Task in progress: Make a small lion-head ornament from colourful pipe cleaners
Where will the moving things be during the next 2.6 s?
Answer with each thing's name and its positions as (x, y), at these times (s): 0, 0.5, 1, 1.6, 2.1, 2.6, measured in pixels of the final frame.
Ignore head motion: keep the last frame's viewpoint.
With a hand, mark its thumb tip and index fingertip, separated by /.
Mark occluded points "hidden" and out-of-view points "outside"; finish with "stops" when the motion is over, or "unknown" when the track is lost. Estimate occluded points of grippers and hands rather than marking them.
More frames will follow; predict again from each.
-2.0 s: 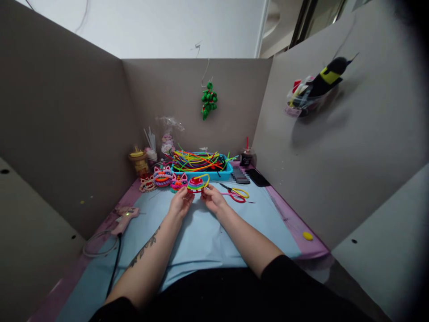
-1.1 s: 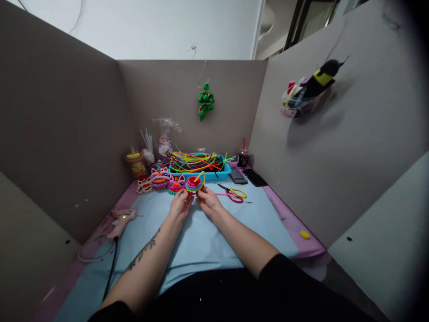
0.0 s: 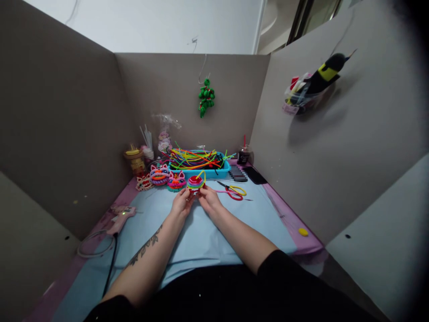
left hand: (191, 189)/(188, 189) (188, 190)/(187, 187) (188, 188)/(190, 188) (189, 187)/(183, 184) stops
right hand: (198, 190)/(201, 184) (203, 183)/(204, 183) (199, 185)/(202, 186) stops

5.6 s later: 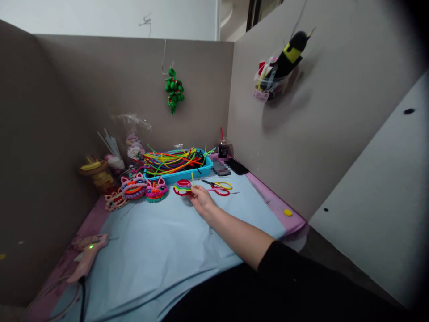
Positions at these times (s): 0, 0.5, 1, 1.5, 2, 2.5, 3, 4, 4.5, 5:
multicoloured pipe-cleaner lion head with a loose yellow stem: (184, 187) (183, 188) (186, 185) (179, 190) (179, 190) (179, 191) (177, 193) (174, 191) (179, 193) (181, 195)
right hand: (190, 186)/(194, 188) (189, 186)/(194, 189) (192, 184)/(197, 186) (188, 189)/(190, 189) (187, 190)/(190, 190) (186, 190)/(189, 191) (184, 192)/(188, 194) (182, 193)/(187, 195) (184, 191)/(182, 185) (183, 193)/(181, 187)

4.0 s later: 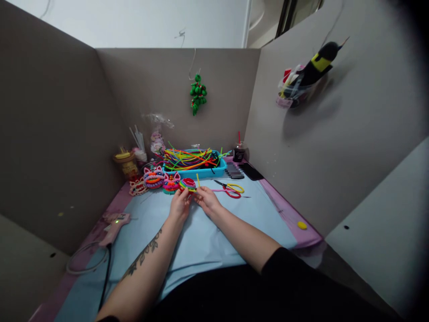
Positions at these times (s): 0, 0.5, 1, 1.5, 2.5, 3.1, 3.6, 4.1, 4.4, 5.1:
right hand: (196, 188)/(200, 191) (198, 186)/(196, 180) (197, 188)/(196, 182) (196, 187)/(194, 182) (193, 194)/(189, 194) (196, 193)/(194, 194) (197, 196)/(196, 197) (198, 196)/(196, 197) (197, 196)/(194, 197) (194, 194)/(192, 195)

